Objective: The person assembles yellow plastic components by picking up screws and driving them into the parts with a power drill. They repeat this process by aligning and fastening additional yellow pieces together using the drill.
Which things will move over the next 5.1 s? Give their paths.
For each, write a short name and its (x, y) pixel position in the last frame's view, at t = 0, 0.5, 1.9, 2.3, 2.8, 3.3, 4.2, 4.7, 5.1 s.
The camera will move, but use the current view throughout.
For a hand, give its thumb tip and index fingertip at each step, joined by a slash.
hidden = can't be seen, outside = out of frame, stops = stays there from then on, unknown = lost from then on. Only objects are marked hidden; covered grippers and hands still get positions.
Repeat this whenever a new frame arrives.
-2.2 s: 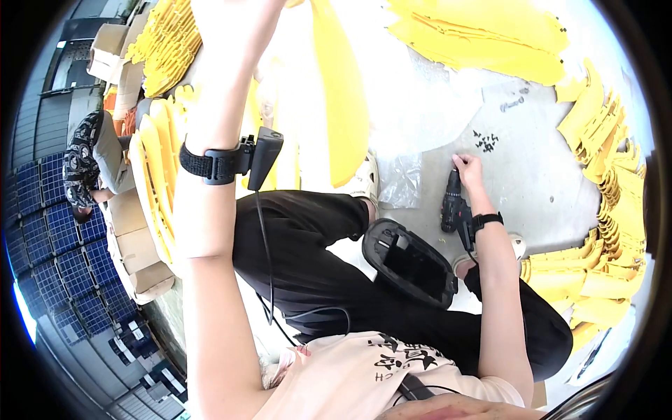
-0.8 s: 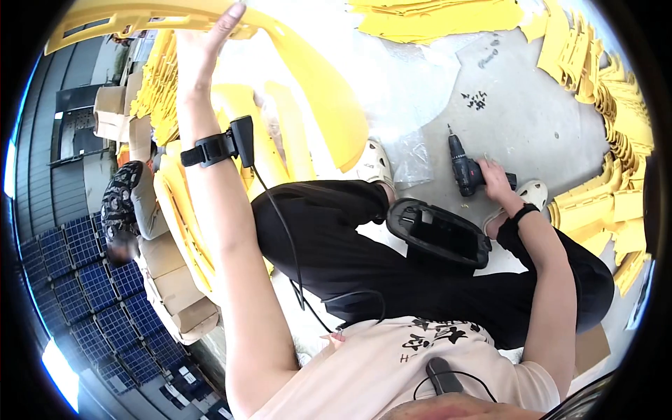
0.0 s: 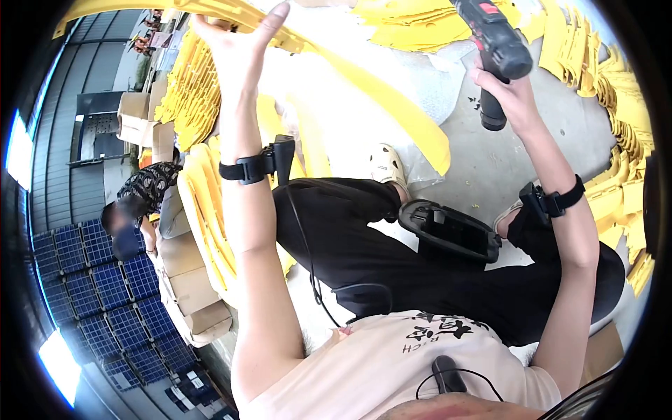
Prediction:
black cordless power drill: (496, 47) (438, 91) (407, 108) (404, 109) (403, 120) (405, 124) (434, 111) (514, 118) (512, 138)
assembled curved yellow plastic fairing: (299, 44) (287, 47) (300, 44) (299, 42) (306, 39) (313, 38) (307, 53) (353, 45) (323, 5)
small black screw: (410, 48) (328, 29) (315, 57) (314, 55) (318, 53) (320, 52) (294, 55) (300, 61) hidden
left hand: (289, 8)/(204, 8) (278, 25)/(207, 17) (300, 28)/(245, 16) (300, 26)/(245, 15) (312, 23)/(250, 6) (315, 20)/(250, 3) (292, 25)/(230, 19) (288, 31)/(247, 1) (270, 9)/outside
right hand: (476, 72)/(474, 55) (428, 129)/(407, 104) (396, 144)/(389, 139) (390, 142)/(382, 136) (386, 151)/(378, 143) (384, 155)/(379, 145) (418, 155)/(417, 129) (514, 139)/(525, 129) (485, 75)/(486, 72)

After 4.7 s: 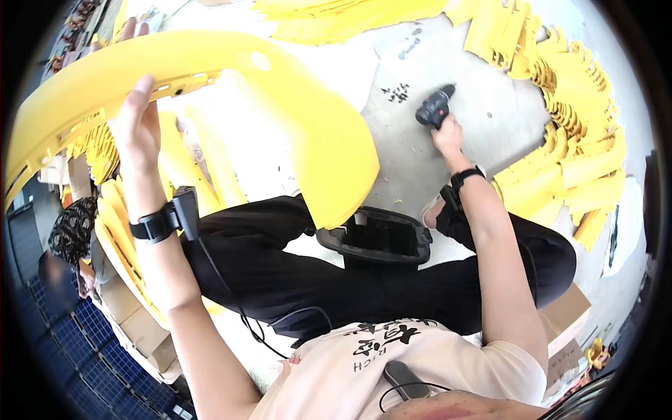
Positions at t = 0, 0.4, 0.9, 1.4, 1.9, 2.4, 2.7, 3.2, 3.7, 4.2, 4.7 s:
black cordless power drill: (436, 107) (436, 122) stops
assembled curved yellow plastic fairing: (236, 63) (192, 25) (148, 9) hidden (46, 232) (100, 265) (119, 260) (114, 261) (118, 266) stops
wide yellow plastic panel with oval hole: (352, 8) (352, 8) (352, 8) (352, 8) (352, 8) (352, 8) (352, 8) (352, 8) (352, 8) outside outside
left hand: (147, 70)/(109, 35) (114, 55)/(142, 14) (58, 85)/(111, 19) unknown
right hand: (436, 129)/(448, 116) (404, 69)/(405, 64) (400, 90)/(381, 41) (319, 91)/(317, 51) (308, 155)/(299, 144) (338, 183)/(330, 175) (360, 181)/(354, 172) (398, 124)/(396, 115) (395, 122)/(394, 115) (320, 24)/(322, 15) (300, 8)/(297, 4)

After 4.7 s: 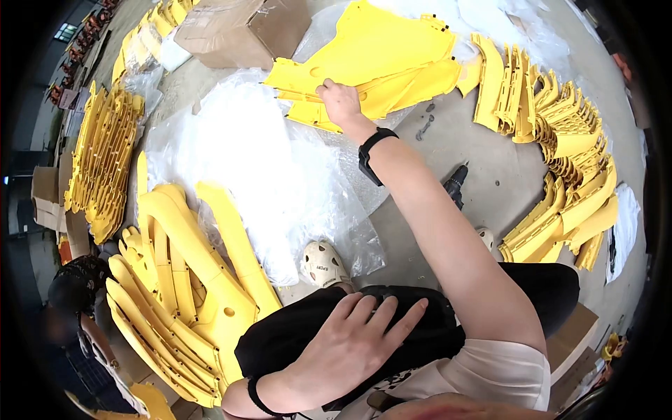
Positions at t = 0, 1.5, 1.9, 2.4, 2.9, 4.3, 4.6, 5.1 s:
wide yellow plastic panel with oval hole: (368, 52) (397, 255) (409, 254) (406, 257) (409, 259) (427, 254) (436, 249) (445, 260)
long curved yellow plastic strip: hidden (547, 270) (543, 271) (571, 275) (621, 295) (569, 306) (554, 324) (540, 349)
left hand: (381, 332)/(418, 294) (433, 341)/(440, 250) (455, 318)/(461, 250) (413, 313)/(437, 248) (405, 311)/(436, 258) (519, 264)/(521, 234) (519, 276)/(520, 230) (532, 307)/(532, 250)
right hand: (327, 93)/(322, 87) (534, 264)/(539, 271) (538, 280)/(539, 278) (558, 303)/(564, 295) (622, 320)/(623, 297) unknown

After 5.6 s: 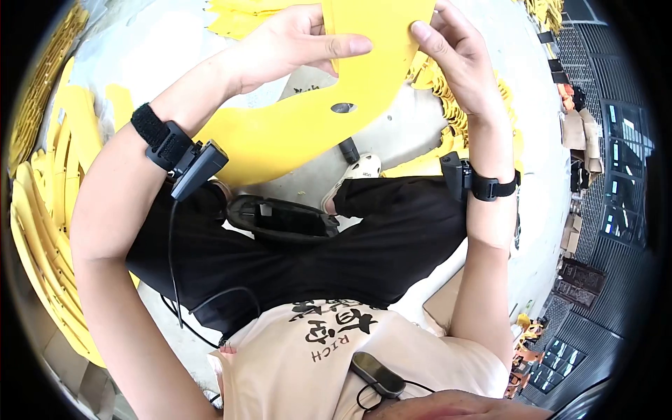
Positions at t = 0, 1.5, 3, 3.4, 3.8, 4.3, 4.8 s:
wide yellow plastic panel with oval hole: (304, 126) (373, 102) (388, 95) (326, 106) (288, 116) (278, 116) (265, 127)
long curved yellow plastic strip: (376, 16) outside hidden outside outside outside outside
small black screw: hidden hidden hidden hidden hidden (344, 75) (362, 91)
left hand: (368, 46)/(369, 38) (326, 49)/(328, 25) outside unknown
right hand: (417, 25)/outside (436, 40)/(417, 24) (431, 36)/(415, 8) unknown

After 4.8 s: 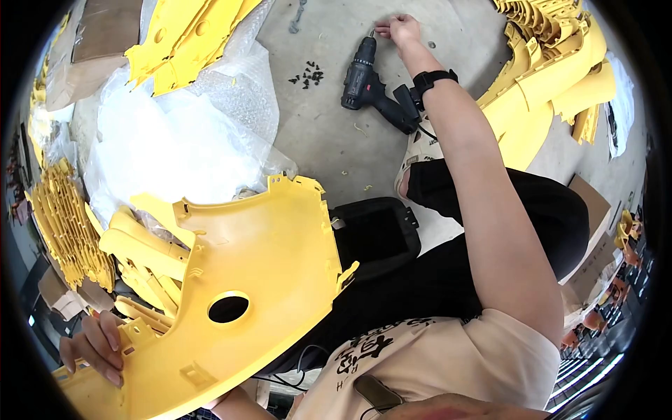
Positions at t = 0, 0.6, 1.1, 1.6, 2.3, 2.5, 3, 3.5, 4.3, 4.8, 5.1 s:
black cordless power drill: (365, 85) (365, 85) (365, 85) (362, 81) outside hidden hidden hidden hidden hidden hidden
wide yellow plastic panel with oval hole: (252, 278) (251, 277) (248, 276) (225, 286) (191, 407) (193, 419) outside outside outside outside outside
long curved yellow plastic strip: (92, 397) (91, 396) (88, 391) (93, 381) hidden hidden (102, 405) (114, 413) (120, 416) outside (133, 410)
small black screw: (375, 28) (373, 29) (374, 29) (374, 27) (346, 41) (320, 57) hidden (133, 399) (140, 401) outside (196, 411)
left hand: (104, 371)/(73, 350) (103, 376)/(76, 356) (88, 367)/(73, 351) (112, 410)/(62, 329) outside/(80, 359) outside/(92, 379) outside/(118, 402) outside/(114, 394) outside/(122, 401) outside/(130, 403) outside/(127, 386)
right hand: (387, 14)/(386, 16) (374, 22)/(370, 23) (373, 23)/(369, 25) (366, 94)/(383, 67) (332, 2)/outside unknown

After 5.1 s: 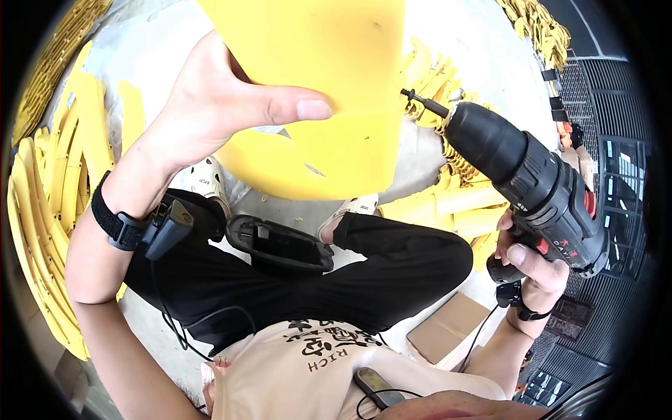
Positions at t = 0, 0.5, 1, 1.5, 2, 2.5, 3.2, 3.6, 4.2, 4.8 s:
black cordless power drill: (539, 194) (530, 197) (518, 214) (517, 210) (526, 158) (330, 143) (309, 168) stops
wide yellow plastic panel with oval hole: (326, 155) (318, 156) (313, 160) (312, 151) (298, 104) (273, 90) (268, 79) (270, 75) (278, 81) (275, 95)
long curved yellow plastic strip: (310, 44) (310, 46) (311, 51) (301, 40) outside outside (198, 18) hidden hidden hidden
small black screw: (406, 93) (405, 95) (399, 98) (390, 81) (375, 100) hidden hidden hidden hidden hidden
small black screw: hidden hidden hidden hidden hidden hidden hidden (319, 116) (341, 124) (331, 141)
left hand: (311, 109)/(304, 48) (307, 110)/(304, 48) (298, 107)/(299, 39) (290, 92)/(287, 32) (233, 9)/(233, 0) outside outside outside outside outside
right hand: (514, 251)/(515, 197) (502, 250)/(511, 197) (526, 217)/(534, 200) (498, 219)/(509, 191) (517, 181)/(529, 152) (339, 165)/(347, 153) (332, 136)/(335, 133) (320, 112)/(323, 113) (341, 118)/(342, 116) (333, 136)/(331, 137)

